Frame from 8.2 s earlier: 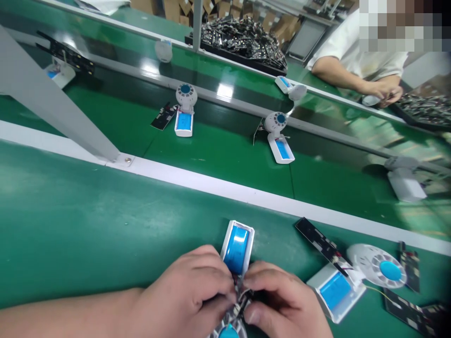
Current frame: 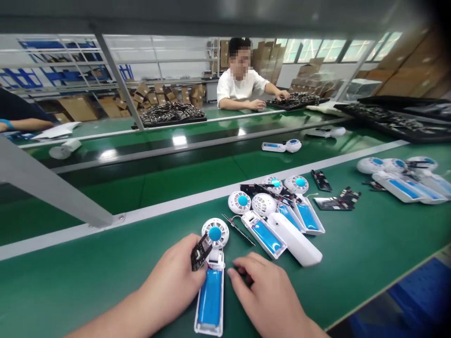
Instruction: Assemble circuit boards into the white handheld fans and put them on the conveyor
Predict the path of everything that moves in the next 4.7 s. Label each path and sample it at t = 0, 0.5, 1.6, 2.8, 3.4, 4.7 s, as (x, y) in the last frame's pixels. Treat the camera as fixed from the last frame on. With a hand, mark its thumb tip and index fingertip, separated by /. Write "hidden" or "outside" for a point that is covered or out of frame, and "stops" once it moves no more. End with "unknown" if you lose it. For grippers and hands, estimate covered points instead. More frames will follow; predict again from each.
white handheld fan with wired circuit board: (212, 274) (215, 269) (226, 264) (163, 170) stops
white handheld fan with wired circuit board: (256, 223) (256, 223) (256, 223) (256, 223) (237, 230) (230, 234)
left hand: (203, 261)/(206, 258) (209, 254)/(213, 243) (210, 265)/(221, 252) unknown
right hand: (236, 265)/(231, 266) (226, 254)/(219, 258) (226, 262)/(231, 275) (285, 221)/(274, 224) (245, 218)/(241, 223) (228, 232)/(225, 239)

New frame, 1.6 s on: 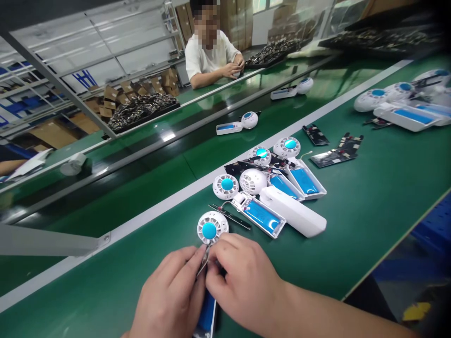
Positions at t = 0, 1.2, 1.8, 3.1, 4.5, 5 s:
white handheld fan with wired circuit board: (209, 270) (109, 181) (109, 181) (109, 181) (109, 181) hidden
white handheld fan with wired circuit board: (247, 205) (247, 205) (222, 222) (202, 237) (204, 217) (95, 162)
right hand: (216, 261)/(222, 275) (274, 197)/(264, 203) (232, 204)/(228, 211) (213, 226)/(212, 235) (219, 226)/(226, 236) (216, 227)/(204, 210)

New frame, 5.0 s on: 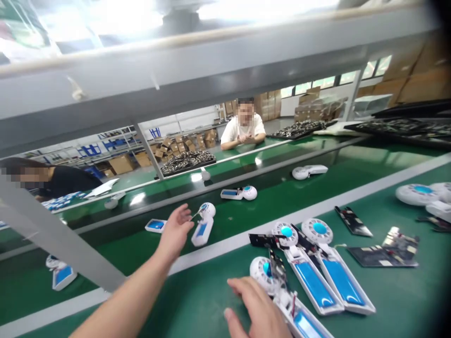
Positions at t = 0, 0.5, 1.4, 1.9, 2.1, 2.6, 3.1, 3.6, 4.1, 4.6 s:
white handheld fan with wired circuit board: (158, 225) (157, 240) outside outside outside outside (224, 335) (228, 326) (168, 240) (168, 240)
white handheld fan with wired circuit board: (240, 193) (240, 193) (240, 193) (240, 193) (240, 193) (240, 193) (240, 193) (240, 193) (240, 193) (163, 261)
left hand: (193, 223)/(194, 212) (173, 227)/(172, 217) (198, 335)/(204, 299) (204, 326)/(199, 304) (218, 321)/(211, 295) (216, 327)/(212, 301) outside/(226, 316) outside/(224, 322) (186, 226)/(186, 213) (172, 228)/(164, 228)

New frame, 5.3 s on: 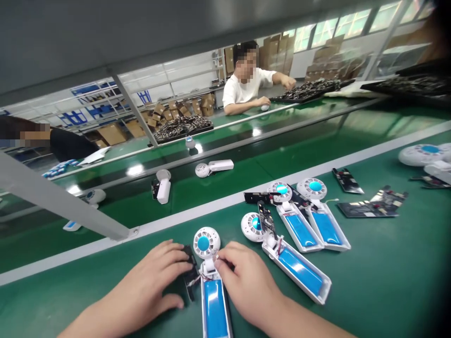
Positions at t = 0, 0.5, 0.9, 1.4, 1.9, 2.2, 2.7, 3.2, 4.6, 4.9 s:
white handheld fan with wired circuit board: (211, 282) (220, 274) (222, 267) (225, 262) (224, 255) (202, 173) stops
white handheld fan with wired circuit board: (214, 168) (214, 168) (214, 168) (214, 168) (214, 168) (173, 178) (166, 179) (218, 285) stops
left hand: (183, 295)/(195, 267) (211, 272)/(210, 256) (212, 269)/(224, 254) (209, 272)/(224, 252) (214, 256)/(226, 240) (187, 171)/(185, 164) (165, 176)/(163, 162) (217, 236)/(216, 229) (211, 281)/(222, 262) (212, 284)/(226, 261)
right hand: (221, 261)/(216, 271) (224, 254)/(217, 265) (225, 262)/(228, 276) (227, 265)/(226, 279) (228, 255)/(224, 261) (229, 255)/(224, 231) (226, 263)/(216, 256) (221, 258)/(219, 267) (224, 276)/(227, 291) (222, 276)/(224, 293)

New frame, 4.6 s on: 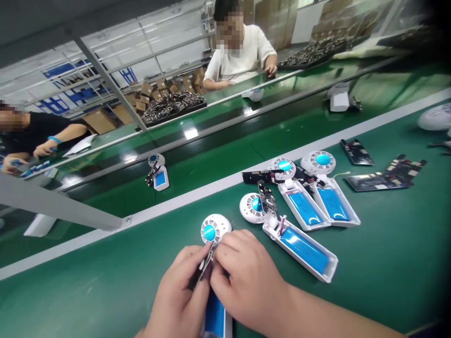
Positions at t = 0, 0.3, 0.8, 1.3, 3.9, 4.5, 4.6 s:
white handheld fan with wired circuit board: (216, 276) (217, 275) (214, 261) (131, 174) hidden hidden hidden
white handheld fan with wired circuit board: (300, 193) (300, 193) (300, 193) (300, 193) (295, 192) (273, 222) (268, 233)
left hand: (207, 268)/(218, 248) (208, 270)/(222, 247) (206, 273)/(217, 247) (219, 201)/(233, 185) (209, 162)/(206, 145) (250, 203)/(253, 213) (254, 215)/(258, 217)
right hand: (221, 262)/(224, 277) (219, 262)/(222, 279) (214, 263)/(214, 272) (307, 219)/(292, 215) (318, 172)/(300, 171) (284, 210)/(285, 217) (280, 221)/(282, 230)

